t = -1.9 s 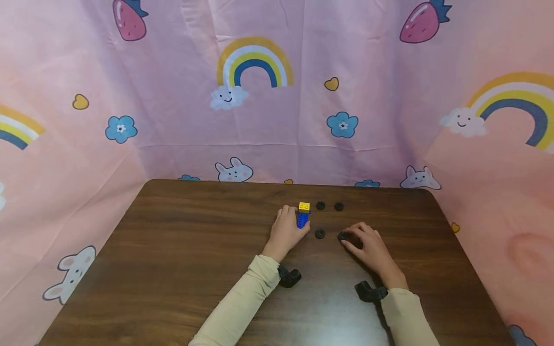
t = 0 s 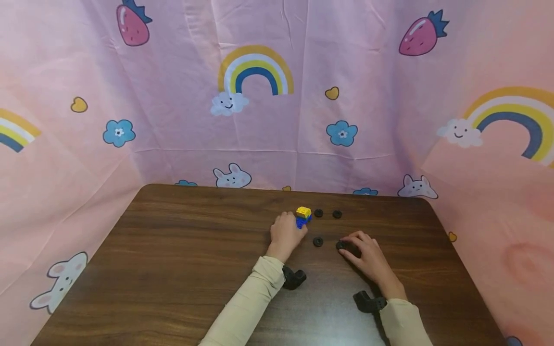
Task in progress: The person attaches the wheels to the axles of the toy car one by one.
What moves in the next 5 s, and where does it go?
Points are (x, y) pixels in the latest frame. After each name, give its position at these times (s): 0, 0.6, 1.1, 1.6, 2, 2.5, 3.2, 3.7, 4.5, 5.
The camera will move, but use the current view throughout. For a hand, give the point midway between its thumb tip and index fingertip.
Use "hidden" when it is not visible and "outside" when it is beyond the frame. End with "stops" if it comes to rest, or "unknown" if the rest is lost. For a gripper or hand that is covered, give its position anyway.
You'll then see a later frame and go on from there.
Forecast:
blue and yellow toy car: (302, 219) (299, 219) (301, 220) (295, 218) (290, 220) (289, 223) (296, 228) (297, 231) (292, 237) (291, 238)
black toy wheel: (340, 245) (340, 245) (340, 245) (344, 236) (333, 225) (319, 223) (303, 221) (302, 223) (298, 227) (298, 229)
left hand: (291, 224) (288, 223) (291, 225) (288, 218) (283, 218) (282, 221) (291, 227) (291, 230) (287, 235) (287, 237)
right hand: (331, 246) (332, 245) (333, 246) (335, 238) (324, 226) (311, 224) (294, 223) (294, 225) (290, 229) (289, 230)

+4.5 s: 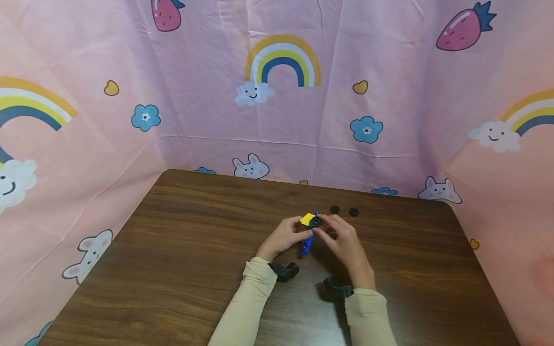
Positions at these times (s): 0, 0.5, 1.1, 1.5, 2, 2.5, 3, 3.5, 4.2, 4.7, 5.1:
right hand: (308, 223) (307, 225) (307, 225) (307, 224) (309, 222) (310, 225) (312, 227) (315, 222) (332, 231) (332, 235) (332, 236)

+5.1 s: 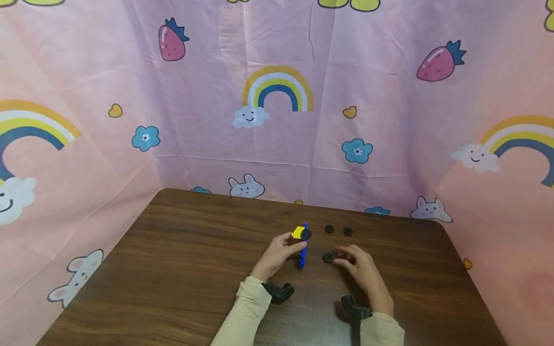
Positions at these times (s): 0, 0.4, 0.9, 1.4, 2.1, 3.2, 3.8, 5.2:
right hand: (326, 253) (326, 255) (322, 256) (320, 257) (318, 257) (319, 257) (318, 257) (309, 254)

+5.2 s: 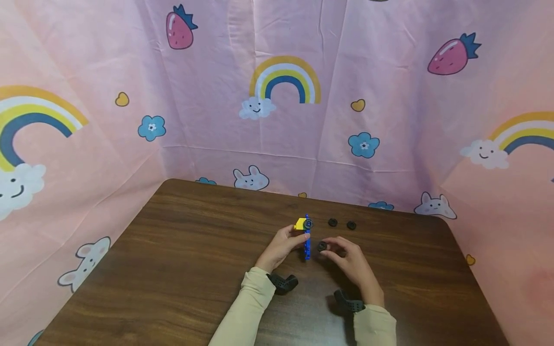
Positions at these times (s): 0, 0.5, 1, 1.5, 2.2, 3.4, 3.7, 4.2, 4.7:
black toy wheel: (322, 246) (316, 247) (310, 247) stops
right hand: (313, 247) (306, 246) (301, 249) (301, 246) stops

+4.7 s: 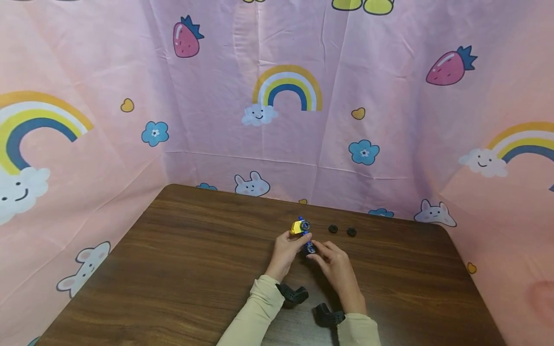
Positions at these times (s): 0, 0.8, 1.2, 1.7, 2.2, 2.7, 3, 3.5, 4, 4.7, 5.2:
blue and yellow toy car: (305, 235) (305, 235) (306, 236) (306, 236) (307, 236) (302, 233) (313, 239) (317, 240) (316, 245) (318, 247) (325, 254)
black toy wheel: (305, 226) (306, 225) (308, 226) (308, 224) (309, 226) (309, 227) (319, 246) (320, 248) (319, 255) hidden hidden
left hand: (298, 233) (300, 233) (301, 234) (301, 233) (300, 232) (298, 231) (304, 241) (304, 236) (307, 242) (317, 249) (317, 253)
right hand: (302, 248) (305, 246) (303, 247) (303, 245) (303, 247) (319, 242) (323, 241) stops

